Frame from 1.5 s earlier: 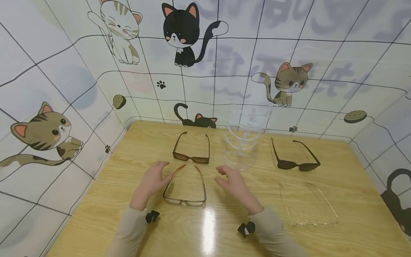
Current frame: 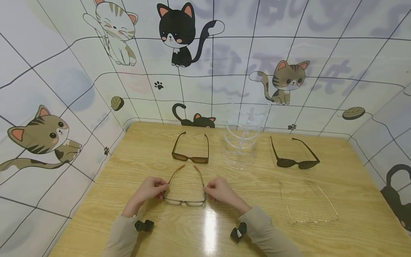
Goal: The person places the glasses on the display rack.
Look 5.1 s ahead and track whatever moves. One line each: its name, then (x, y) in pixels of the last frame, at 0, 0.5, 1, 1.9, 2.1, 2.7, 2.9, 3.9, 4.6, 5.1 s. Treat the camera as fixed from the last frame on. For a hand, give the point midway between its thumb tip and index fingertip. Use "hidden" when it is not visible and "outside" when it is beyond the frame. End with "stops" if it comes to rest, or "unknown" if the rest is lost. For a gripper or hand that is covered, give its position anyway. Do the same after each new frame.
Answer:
gray-framed eyeglasses with brown arms: (184, 202) (186, 203) (195, 203) (219, 197) (224, 195) (233, 188) (235, 186) (239, 169) (239, 155) (239, 150)
left hand: (171, 187) (173, 188) (181, 187) (204, 179) (208, 178) (218, 171) (220, 169) (223, 155) (224, 143) (225, 139)
right hand: (207, 193) (209, 195) (219, 194) (243, 189) (247, 188) (257, 182) (259, 180) (263, 162) (261, 147) (261, 143)

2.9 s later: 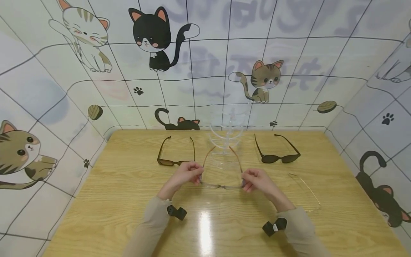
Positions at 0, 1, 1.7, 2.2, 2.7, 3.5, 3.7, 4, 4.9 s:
gray-framed eyeglasses with brown arms: (222, 186) (224, 169) (224, 155) (224, 150) stops
left hand: (206, 171) (208, 156) (209, 144) (209, 140) (210, 141) (211, 143) (210, 143) (210, 143) (205, 145)
right hand: (244, 178) (247, 160) (245, 145) (245, 141) (244, 141) (244, 143) (245, 143) (246, 143) (250, 147)

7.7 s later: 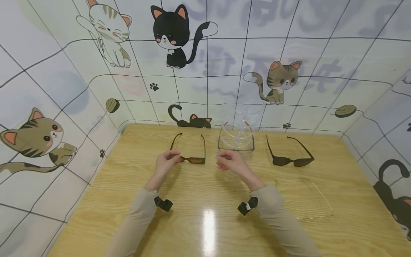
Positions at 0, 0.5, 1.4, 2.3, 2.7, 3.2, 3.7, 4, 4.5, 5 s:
left hand: (182, 155) (177, 156) (170, 152) (172, 148) (170, 148) (169, 149) (167, 149) (167, 151) stops
right hand: (220, 158) (213, 159) (209, 158) (208, 154) (207, 154) (206, 154) (205, 154) (206, 154) (208, 154) (211, 155)

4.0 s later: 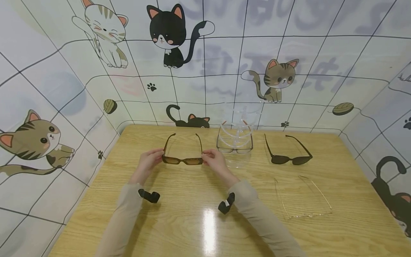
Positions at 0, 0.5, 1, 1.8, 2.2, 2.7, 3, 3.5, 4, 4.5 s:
brown sunglasses: (182, 160) (183, 161) (185, 163) (196, 164) (203, 165) (211, 167) (216, 169) (222, 170) (228, 170) (233, 164)
left hand: (165, 151) (165, 152) (167, 153) (177, 152) (184, 152) (192, 153) (197, 153) (203, 154) (208, 152) (213, 149)
right hand: (204, 154) (206, 153) (209, 155) (221, 156) (230, 157) (239, 161) (244, 164) (251, 167) (257, 165) (261, 160)

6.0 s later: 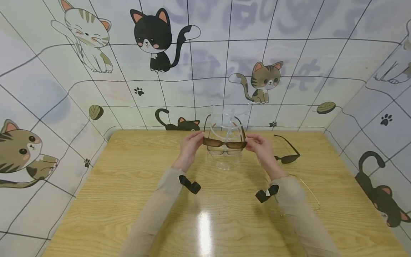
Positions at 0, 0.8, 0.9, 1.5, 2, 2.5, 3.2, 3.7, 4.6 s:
left hand: (206, 132) (209, 131) (209, 131) (209, 131) (209, 131) (206, 132) (205, 139) (209, 144) (224, 158)
right hand: (249, 137) (251, 134) (251, 134) (250, 134) (251, 135) (251, 136) (255, 139) (260, 144) (276, 160)

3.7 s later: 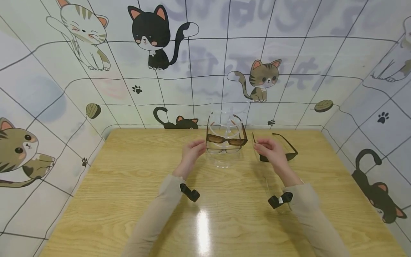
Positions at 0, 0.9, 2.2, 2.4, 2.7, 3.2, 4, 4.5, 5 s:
thin gold-framed eyeglasses: (295, 206) (295, 206) (295, 206) (295, 206) (295, 206) (295, 206) (303, 207) (302, 204) (300, 198)
left hand: (208, 142) (223, 157) (255, 179) (259, 183) (265, 189) (273, 195) (277, 199) (276, 195) (272, 185)
right hand: (259, 142) (275, 158) (307, 178) (310, 179) (315, 182) (316, 187) (317, 195) (317, 195) (314, 186)

